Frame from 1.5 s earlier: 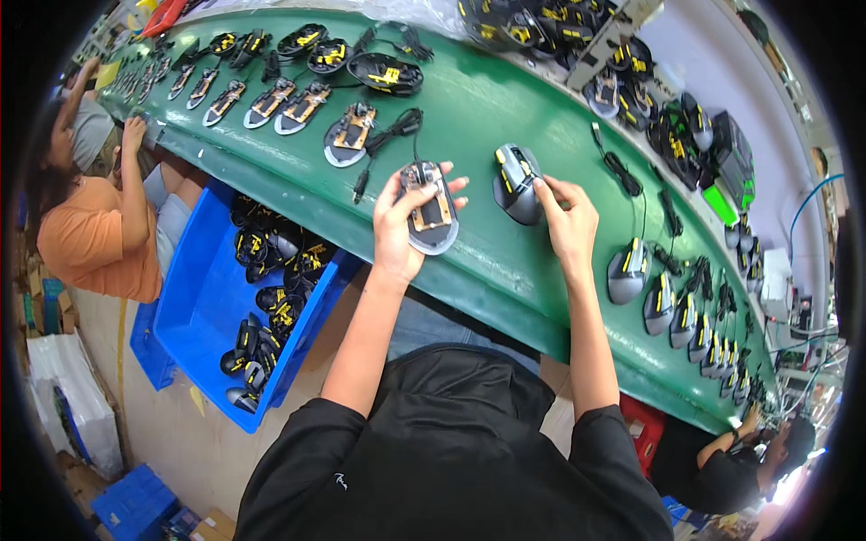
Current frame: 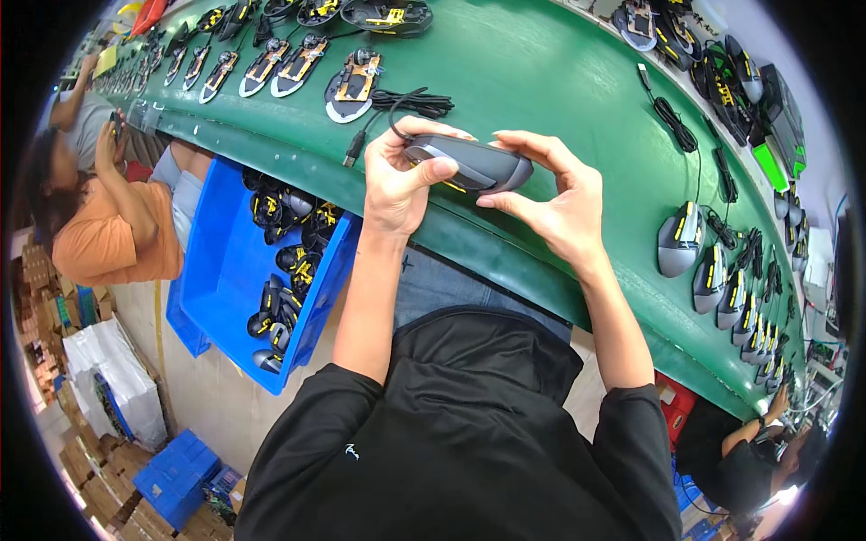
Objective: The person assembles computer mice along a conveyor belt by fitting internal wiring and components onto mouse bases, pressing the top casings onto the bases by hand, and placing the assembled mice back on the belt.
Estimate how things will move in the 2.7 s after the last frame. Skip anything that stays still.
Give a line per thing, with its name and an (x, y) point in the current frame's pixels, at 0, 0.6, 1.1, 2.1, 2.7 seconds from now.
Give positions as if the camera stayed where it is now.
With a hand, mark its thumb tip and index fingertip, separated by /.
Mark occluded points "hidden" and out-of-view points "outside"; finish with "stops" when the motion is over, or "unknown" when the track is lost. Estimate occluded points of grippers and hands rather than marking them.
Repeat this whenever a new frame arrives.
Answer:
gray, black and yellow mouse top casing: (468, 176) (492, 131) (555, 101) (638, 209) (638, 209)
wired mouse base with circuit board: (353, 85) (353, 85) (353, 85) (402, 125) (427, 170)
black and yellow mouse top casing: (387, 15) (387, 15) (387, 15) (409, 33) (503, 43)
left hand: (459, 166)/(452, 129) (511, 170)/(483, 108) (511, 145)/(486, 103) (413, 113)/(421, 93) (399, 141)/(435, 130)
right hand: (485, 201)/(502, 141) (522, 150)/(511, 142) (603, 124)/(583, 117) (425, 50)/(431, 5) (472, 160)/(469, 139)

